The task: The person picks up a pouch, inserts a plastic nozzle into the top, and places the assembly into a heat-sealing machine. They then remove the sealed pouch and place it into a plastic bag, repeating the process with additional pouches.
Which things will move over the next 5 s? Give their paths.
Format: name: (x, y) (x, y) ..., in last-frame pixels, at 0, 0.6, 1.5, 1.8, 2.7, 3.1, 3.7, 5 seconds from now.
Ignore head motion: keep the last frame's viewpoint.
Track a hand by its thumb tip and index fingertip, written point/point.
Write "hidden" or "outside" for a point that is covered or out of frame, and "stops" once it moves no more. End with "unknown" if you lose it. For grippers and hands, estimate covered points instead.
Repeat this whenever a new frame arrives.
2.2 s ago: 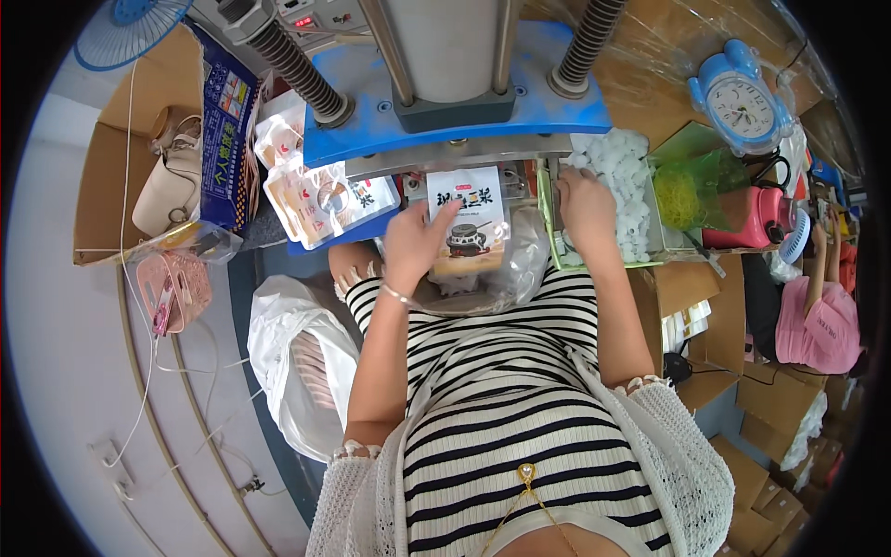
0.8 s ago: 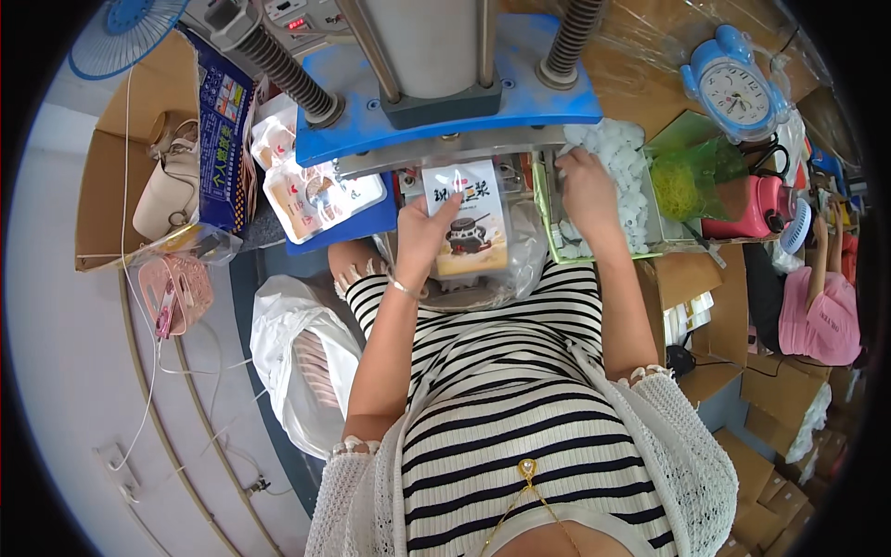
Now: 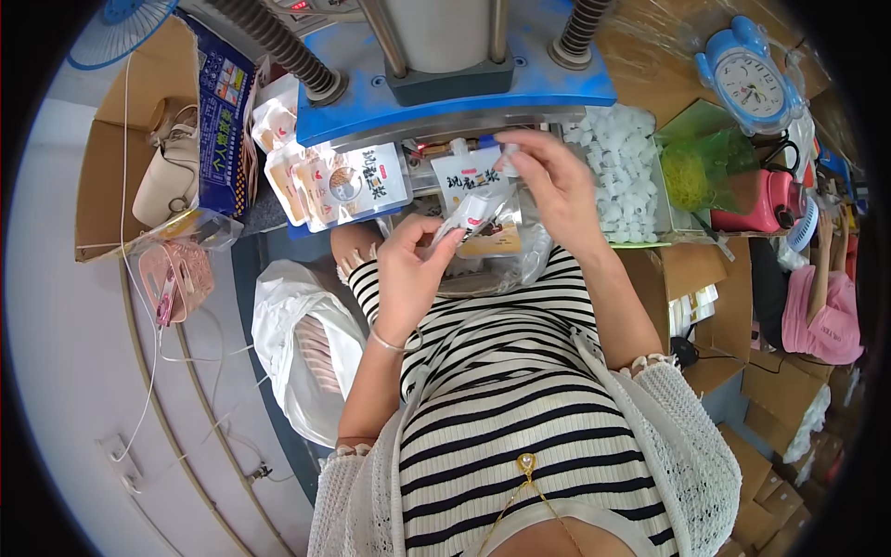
printed white pouch: (469, 223) (471, 204) (441, 178) hidden hidden hidden hidden hidden
printed white pouch: (355, 184) (355, 184) (467, 242) (461, 198) (461, 200) hidden hidden hidden
printed white pouch: hidden hidden (314, 178) (314, 178) (329, 187) (453, 221) (466, 203) hidden
printed white pouch: hidden hidden hidden hidden hidden (330, 187) (330, 187) (474, 231)
white plastic nozzle: (507, 155) (484, 151) (451, 148) hidden hidden hidden hidden hidden
white plastic nozzle: hidden hidden (469, 191) (453, 139) (456, 138) hidden hidden hidden
white plastic nozzle: hidden hidden hidden hidden (547, 167) (481, 170) hidden hidden
left hand: (450, 230)/(442, 232) (450, 183)/(451, 192) (461, 228)/(457, 228) (445, 176)/(451, 181) (353, 219)/(353, 200) (448, 226)/(436, 224) (450, 173)/(453, 184) (475, 225)/(472, 231)
right hand: (515, 159)/(503, 140) (585, 159)/(586, 154) (475, 184)/(464, 177) (552, 142)/(550, 131) (560, 160)/(551, 147) (494, 165)/(477, 148) (576, 152)/(571, 134) (499, 175)/(485, 171)

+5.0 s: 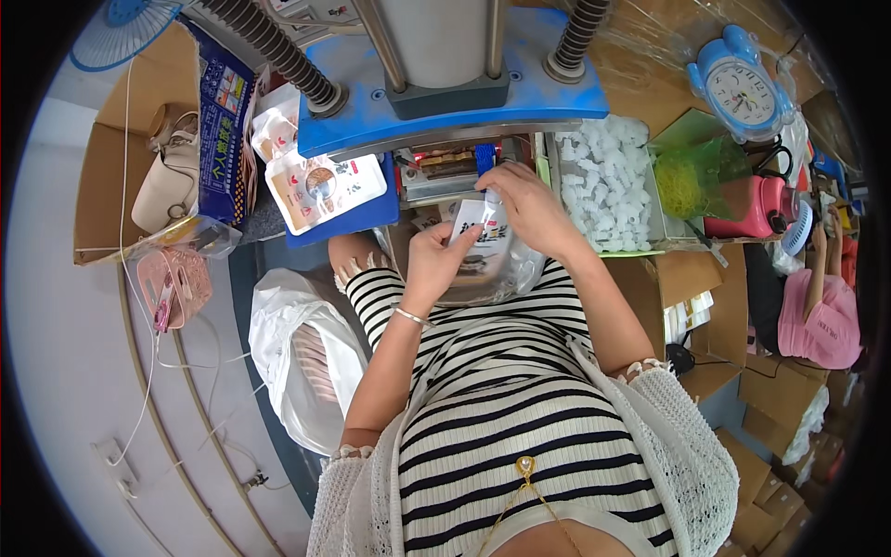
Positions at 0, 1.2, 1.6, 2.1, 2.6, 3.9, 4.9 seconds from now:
printed white pouch: (476, 237) (440, 225) (440, 225) hidden hidden hidden hidden
printed white pouch: (329, 187) (340, 196) (378, 220) (491, 242) (470, 212) hidden hidden
printed white pouch: hidden hidden (356, 192) (356, 192) (359, 186) (452, 215) (452, 215)
printed white pouch: hidden hidden hidden hidden hidden (331, 182) (366, 223)
white plastic nozzle: hidden (569, 160) (533, 181) (496, 176) hidden hidden hidden
left hand: (477, 232)/(473, 238) (349, 218)/(349, 197) (397, 241)/(386, 237) (482, 223)/(480, 229) (402, 197)/(385, 198) (418, 182)/(405, 185) (375, 249)/(376, 223)
right hand: (501, 184)/(487, 180) (572, 161)/(573, 145) (537, 182)/(536, 162) (515, 179)/(511, 162) (580, 172)/(576, 158) (577, 188)/(572, 173) (530, 186)/(524, 176)

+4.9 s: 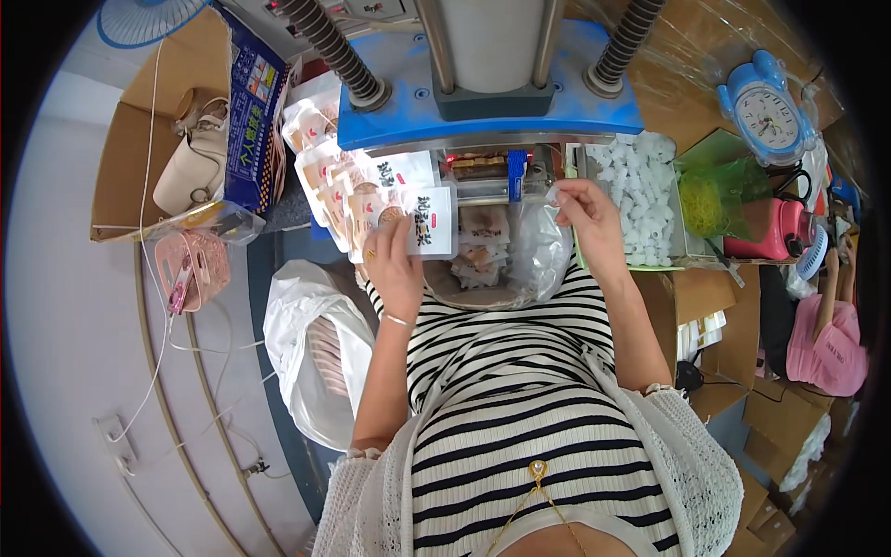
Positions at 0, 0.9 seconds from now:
printed white pouch: (404, 223) (504, 253)
white plastic nozzle: (555, 198) (518, 210)
left hand: (409, 248)/(413, 224) (503, 251)/(493, 251)
right hand: (560, 198)/(555, 189) (523, 203)/(511, 196)

